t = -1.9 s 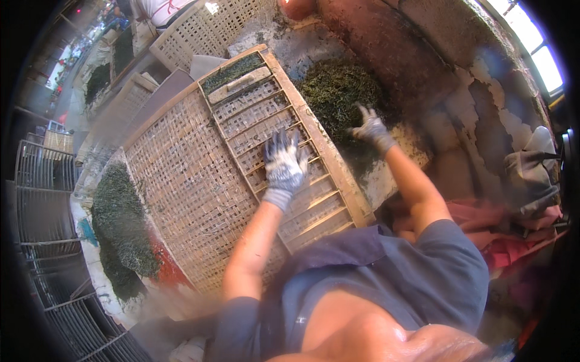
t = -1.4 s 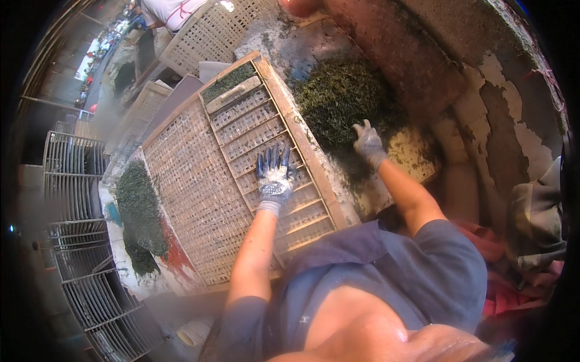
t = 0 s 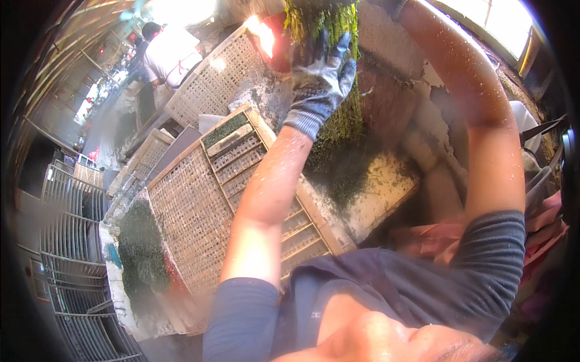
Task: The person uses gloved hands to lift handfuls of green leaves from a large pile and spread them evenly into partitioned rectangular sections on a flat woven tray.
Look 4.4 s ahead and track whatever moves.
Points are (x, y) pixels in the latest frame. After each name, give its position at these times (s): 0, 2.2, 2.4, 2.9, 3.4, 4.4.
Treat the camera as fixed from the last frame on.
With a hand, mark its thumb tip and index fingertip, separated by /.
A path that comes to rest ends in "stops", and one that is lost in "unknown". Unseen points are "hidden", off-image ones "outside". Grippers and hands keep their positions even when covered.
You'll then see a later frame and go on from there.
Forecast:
bunch of long green leaves: (324, 36) hidden (308, 79) (256, 170) (235, 152) (225, 158)
right hand: (335, 20)/(325, 12) (349, 181)/(346, 169) (357, 121)/(346, 122) (304, 143)/(297, 128) (266, 125)/(267, 124) (243, 161)/(239, 151)

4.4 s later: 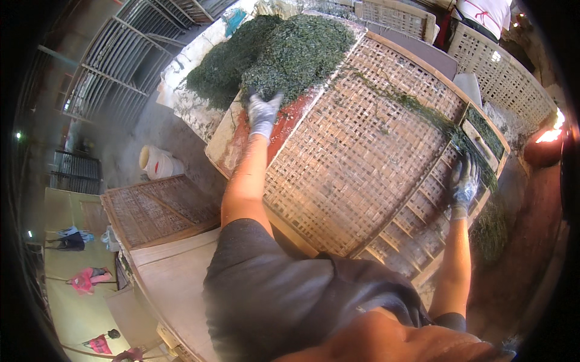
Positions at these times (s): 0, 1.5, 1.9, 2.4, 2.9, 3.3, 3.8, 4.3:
bunch of long green leaves: (456, 136) (469, 145) (463, 142) (464, 143) (462, 140) (455, 142) (446, 130) (461, 143)
handful of chopped green leaves: (264, 87) (429, 104) (467, 149) (470, 154) (471, 156) (458, 147) (470, 154) (469, 152)
left hand: (277, 95)/(258, 88) (433, 103)/(435, 94) (466, 159)/(475, 148) (460, 163)/(472, 150) (462, 165)/(474, 152) (474, 184)/(480, 176) (470, 181)/(472, 174) (435, 95)/(447, 109)
right hand: (460, 162)/(467, 151) (442, 139)/(449, 129) (482, 175)/(488, 167) (482, 175)/(484, 169) (478, 184)/(487, 164) (484, 187)/(490, 177) (451, 139)/(449, 127) (485, 167)/(484, 158)

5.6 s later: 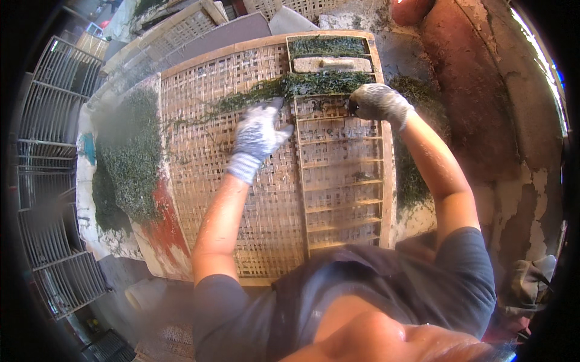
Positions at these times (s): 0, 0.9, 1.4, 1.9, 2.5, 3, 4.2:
bunch of long green leaves: (304, 86) (287, 89) (281, 90) (274, 93) (331, 80) (321, 81) (330, 82)
handful of chopped green leaves: (330, 83) (344, 84) hidden hidden hidden hidden hidden
left hand: (289, 124)/(273, 99) (281, 108)/(273, 94) (259, 104)/(248, 90) (334, 101)/(326, 90) (327, 102)/(322, 92) (333, 110)/(328, 92) (344, 111)/(342, 92)
right hand: (353, 103)/(357, 104) (306, 101)/(309, 89) (306, 75)/(298, 72) (294, 90)/(290, 77) (351, 85)/(336, 71) (336, 87)/(329, 75) (343, 81)/(338, 69)

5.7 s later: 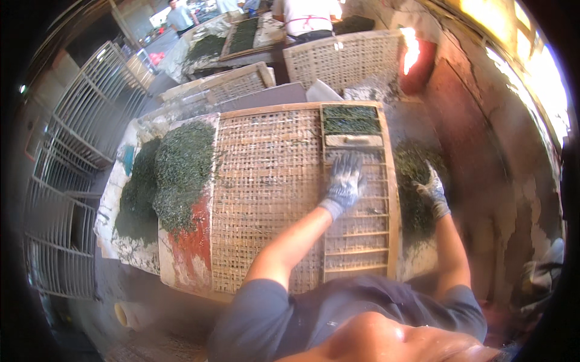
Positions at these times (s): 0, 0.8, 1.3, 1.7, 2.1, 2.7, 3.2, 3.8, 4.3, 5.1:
bunch of long green leaves: hidden (419, 171) (438, 157) (465, 129) (495, 111) (500, 91) (495, 109) (461, 108) (425, 177) (437, 167)
left hand: (364, 179)/(358, 156) (352, 217)/(356, 194) (353, 214)/(357, 193) (356, 211)/(359, 189) (359, 212)/(360, 189) (489, 146)/(498, 122) (471, 185)/(476, 160) (447, 161)/(441, 138) (430, 178)/(440, 184) (469, 134)/(469, 139)
right hand: (414, 183)/(426, 160) (417, 191)/(422, 178) (444, 154)/(446, 143) (480, 107)/(479, 95) (501, 86)/(500, 82) (517, 68)/(511, 61) (519, 64)/(507, 54) (491, 102)/(486, 100) (455, 186)/(465, 163) (414, 199)/(422, 175)

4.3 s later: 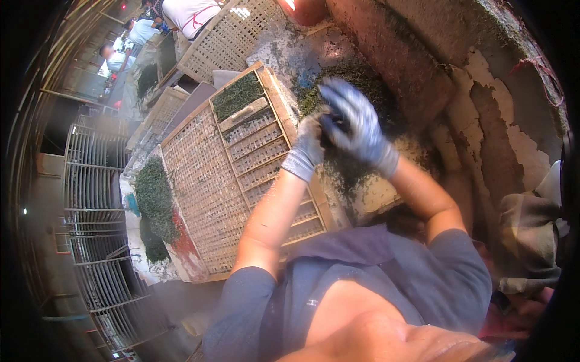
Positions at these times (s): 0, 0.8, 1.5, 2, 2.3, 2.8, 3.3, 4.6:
bunch of long green leaves: (319, 113) (312, 102) (314, 41) (305, 9) (299, 81) (255, 151) (259, 122) (257, 124)
left hand: (322, 113)/(339, 114) (286, 59)/(304, 59) outside unknown
right hand: (325, 119)/(320, 88) (317, 141)/(312, 114) (326, 102)/(323, 78) (361, 160)/(358, 139) (377, 103)/(352, 84) (285, 133)/(282, 117) (298, 93)/(308, 93) (265, 131)/(260, 121)

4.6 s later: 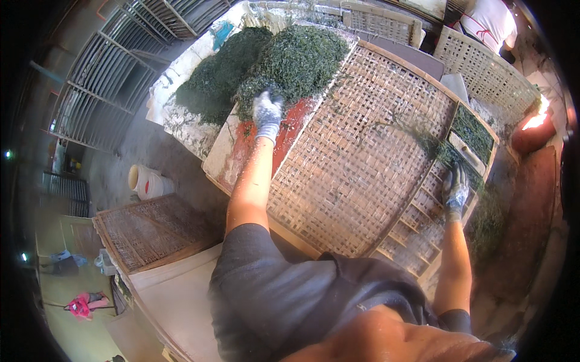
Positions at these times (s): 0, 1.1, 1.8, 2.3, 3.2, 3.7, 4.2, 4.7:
handful of chopped green leaves: (270, 90) (458, 155) (455, 161) (459, 166) (446, 156) (463, 168) (454, 158) (467, 167)
left hand: (282, 100)/(272, 90) (457, 154)/(454, 141) (442, 175)/(444, 171) (452, 182)/(465, 167) (464, 188)/(472, 175) (464, 189)/(464, 183) (419, 145)/(429, 134) (420, 132)/(425, 126)
right hand: (451, 173)/(457, 162) (460, 165)/(464, 160) (441, 178)/(449, 178) (467, 179)/(471, 164) (470, 188)/(478, 174) (447, 163)/(445, 158) (471, 173)/(471, 165) (449, 152)/(448, 149)

